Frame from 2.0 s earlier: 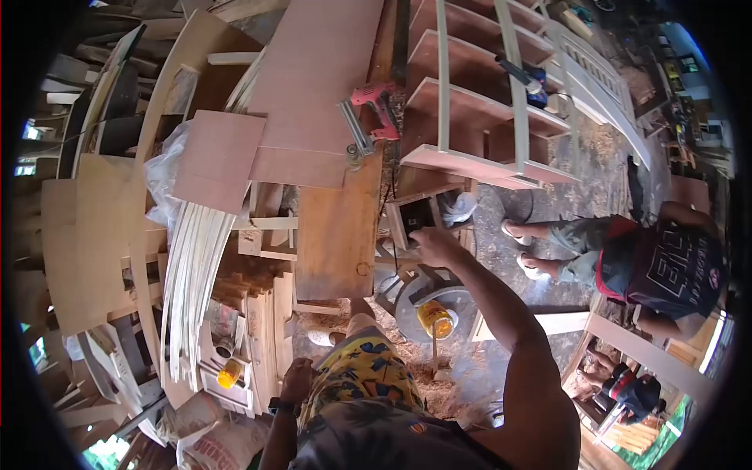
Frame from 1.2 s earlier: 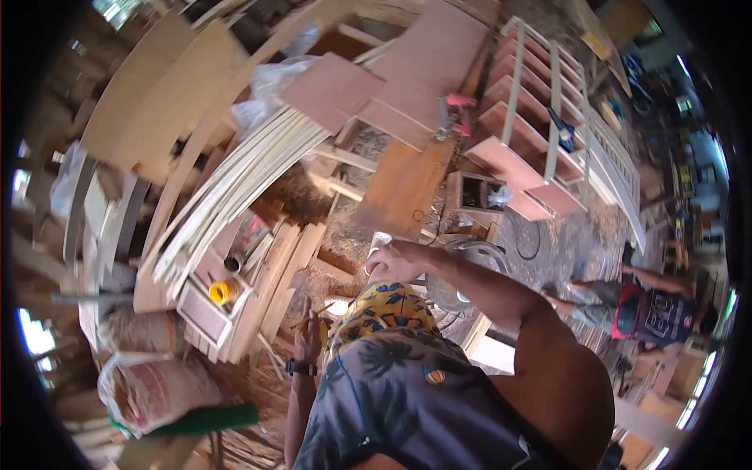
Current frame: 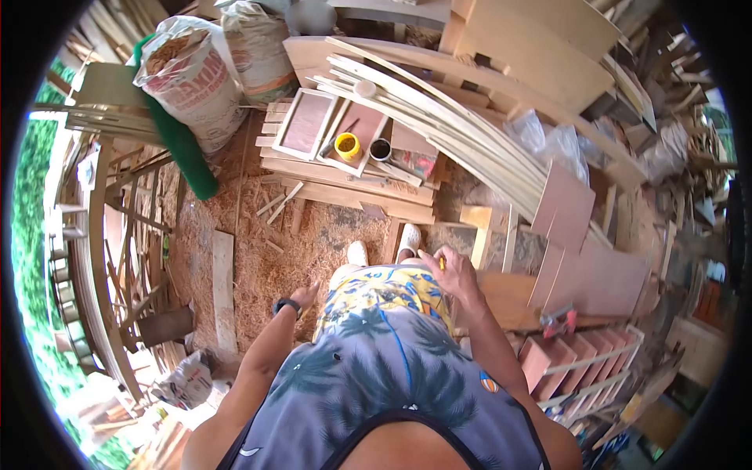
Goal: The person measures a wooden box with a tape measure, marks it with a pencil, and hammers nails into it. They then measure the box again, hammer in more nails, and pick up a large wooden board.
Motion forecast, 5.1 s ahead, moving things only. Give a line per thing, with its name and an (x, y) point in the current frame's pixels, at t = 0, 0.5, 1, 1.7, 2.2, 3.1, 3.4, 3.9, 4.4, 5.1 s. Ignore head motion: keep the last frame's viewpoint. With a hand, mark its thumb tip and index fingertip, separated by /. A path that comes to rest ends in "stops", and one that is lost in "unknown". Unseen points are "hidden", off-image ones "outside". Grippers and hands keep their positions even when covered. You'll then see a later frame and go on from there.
yellow tape measure: hidden hidden (264, 332) (143, 293) (96, 295) (76, 257) (83, 258) (84, 253) (78, 235) (79, 212)
yellow pencil: hidden hidden (208, 276) (133, 281) (81, 250) (71, 245) (79, 238) (85, 185) (79, 189) (79, 189)
left hand: (317, 286)/(311, 294) (318, 313)/(321, 315) (263, 331)/(264, 327) (140, 290)/(142, 287) (91, 290)/(93, 286) (72, 252)/(73, 249) (80, 253)/(82, 249) (82, 249)/(83, 246) (78, 236)/(79, 233) (75, 243)/(76, 243)
right hand: (423, 257)/(439, 263) (367, 180)/(383, 177) (206, 282)/(213, 273) (138, 286)/(139, 285) (78, 256)/(86, 255) (73, 254)/(76, 243) (80, 243)/(84, 238) (86, 187)/(88, 183) (74, 243)/(76, 233) (79, 218)/(80, 214)

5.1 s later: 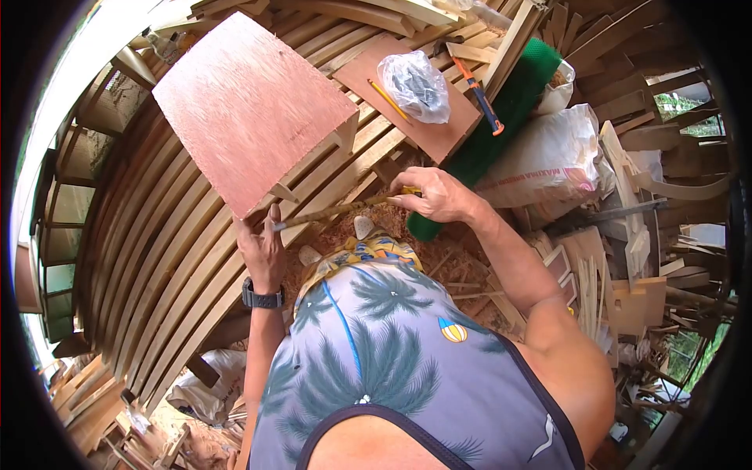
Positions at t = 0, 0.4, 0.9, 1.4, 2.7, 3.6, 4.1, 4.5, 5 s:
yellow tape measure: (411, 192) (370, 148) (354, 149) (349, 150) (346, 149) (407, 120) (385, 118) (380, 118) (386, 111)
left hand: (273, 209)/(261, 202) (295, 166)/(263, 157) (269, 181)/(247, 169) (246, 192)/(201, 194) (245, 191)/(200, 190) (255, 210)/(221, 193) (251, 228)/(224, 195) (245, 218)/(225, 194) (255, 220)/(231, 190)
right hand: (399, 202)/(402, 193) (344, 159)/(341, 147) (335, 137)/(331, 133) (336, 136)/(331, 136) (337, 139)/(335, 137) (396, 126)/(396, 116) (369, 130)/(370, 118) stops

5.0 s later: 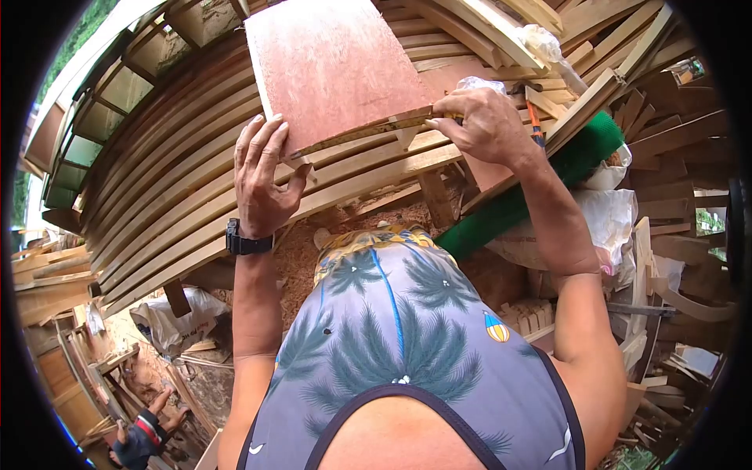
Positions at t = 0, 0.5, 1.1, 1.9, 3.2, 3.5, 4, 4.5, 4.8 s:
yellow tape measure: (458, 115) (453, 117) (462, 118) (488, 97) stops
left hand: (300, 164)/(292, 125) (300, 162)/(298, 144) (296, 167)/(291, 163) (286, 161)/(286, 127) stops
right hand: (438, 122)/(442, 112) (440, 121)/(448, 104) (448, 125)/(451, 110) (470, 102)/(470, 94) (469, 106)/(471, 97) stops

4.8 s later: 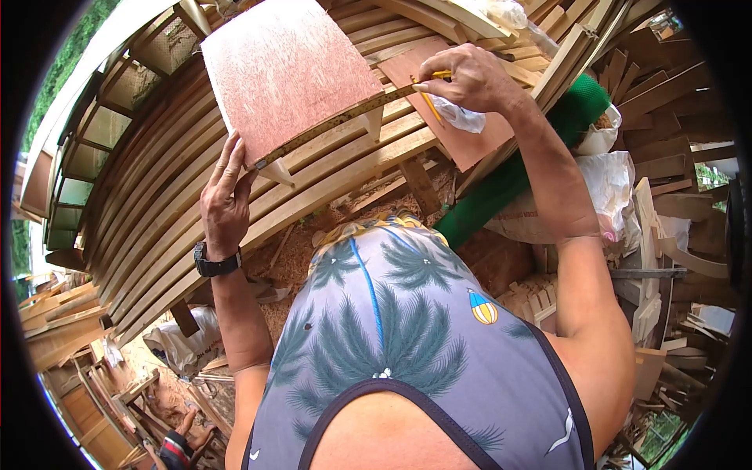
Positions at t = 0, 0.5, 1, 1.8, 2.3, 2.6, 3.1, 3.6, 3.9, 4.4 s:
yellow tape measure: (442, 75) (442, 75) (443, 76) (418, 108) (404, 117) stops
yellow pencil: (431, 108) (431, 108) (431, 108) (431, 108) (411, 81) (368, 81) (196, 113) (186, 165) (181, 165) (194, 156)
left hand: (251, 171)/(244, 139) (251, 171)/(245, 139) (254, 173)/(209, 135) (251, 172)/(213, 132) (252, 174)/(213, 133) (259, 171)/(207, 134) (259, 170)/(203, 141) (258, 171)/(215, 146) (260, 171)/(203, 145) (260, 173)/(225, 153)
right hand: (428, 86)/(425, 79) (426, 83)/(428, 76) (422, 86)/(424, 79) (410, 119)/(417, 106) (406, 87)/(404, 70) (410, 81)/(411, 77) (185, 81)/(174, 78) (172, 155)/(168, 146) (171, 161)/(166, 152) (205, 166)/(199, 161)

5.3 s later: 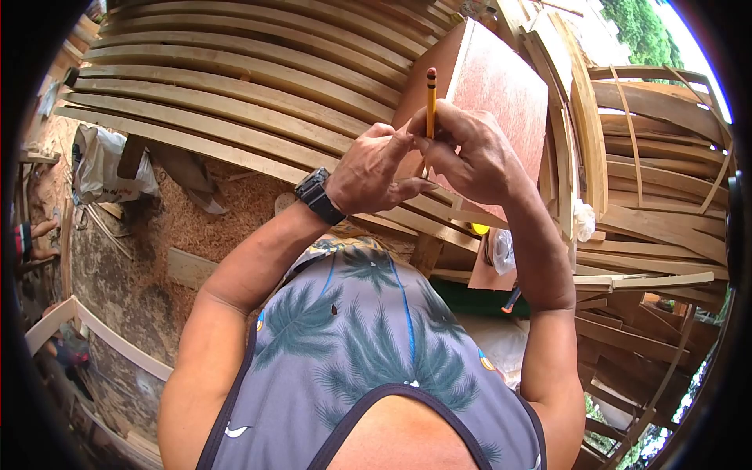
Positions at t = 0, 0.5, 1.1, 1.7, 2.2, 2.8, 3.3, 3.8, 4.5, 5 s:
yellow pencil: (430, 115) (595, 141) (546, 217) (527, 201) (527, 201) (527, 201) (527, 201) (527, 201) hidden hidden
claw hammer with orange and black handle: (511, 300) (511, 300) (511, 300) (511, 300) (511, 300) (511, 300) (572, 288) (582, 290) (455, 310) (434, 304)
left hand: (426, 189)/(428, 119) (427, 188)/(431, 122) (449, 198)/(481, 137) (485, 257)/(503, 236) (506, 281)/(518, 271) (513, 239)/(510, 236) (525, 243)/(523, 240) (499, 310)/(509, 310) (457, 168)/(458, 169) (449, 174)/(452, 177)
right hand: (429, 142)/(421, 129) (576, 140)/(574, 113) (545, 231)/(545, 226) (513, 248)/(511, 242) (520, 248)/(518, 244) (538, 274)/(542, 270) (525, 289)/(525, 287) (520, 291)/(523, 289) (407, 318)/(402, 319) (380, 312)/(379, 319)

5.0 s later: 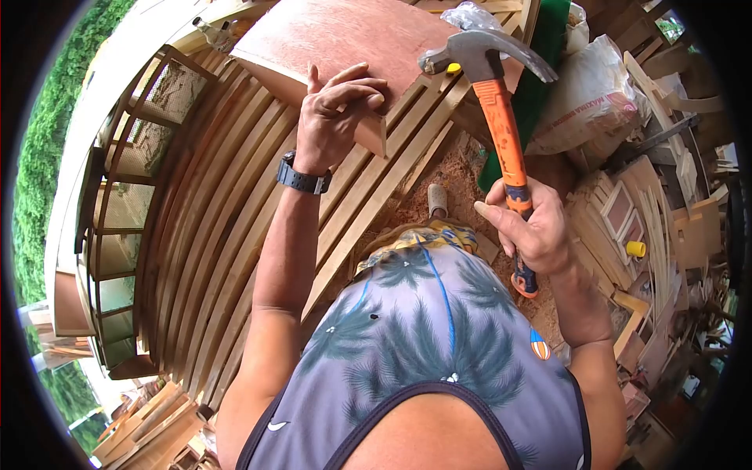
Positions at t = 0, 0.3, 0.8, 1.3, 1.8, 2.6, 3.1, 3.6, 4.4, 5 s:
claw hammer with orange and black handle: (505, 147) (497, 145) (490, 145) (472, 146) (465, 147) (466, 131) (449, 137) (463, 104) (440, 92) (434, 88)
left hand: (379, 99)/(383, 96) (380, 99)/(383, 97) (378, 104)/(383, 104) (372, 106)/(380, 99) (371, 105)/(376, 102) (369, 113)/(378, 109) (365, 114)/(375, 108) (370, 113)/(377, 111) (391, 134)/(355, 93) (386, 120)/(344, 90)
right hand: (485, 209)/(493, 210) (482, 208)/(491, 211) (479, 212)/(488, 204) (480, 206)/(478, 190) (474, 210)/(473, 193) (485, 190)/(491, 117) (481, 193)/(471, 128) (455, 161)/(458, 151) (408, 92)/(417, 88) (405, 91)/(414, 86)

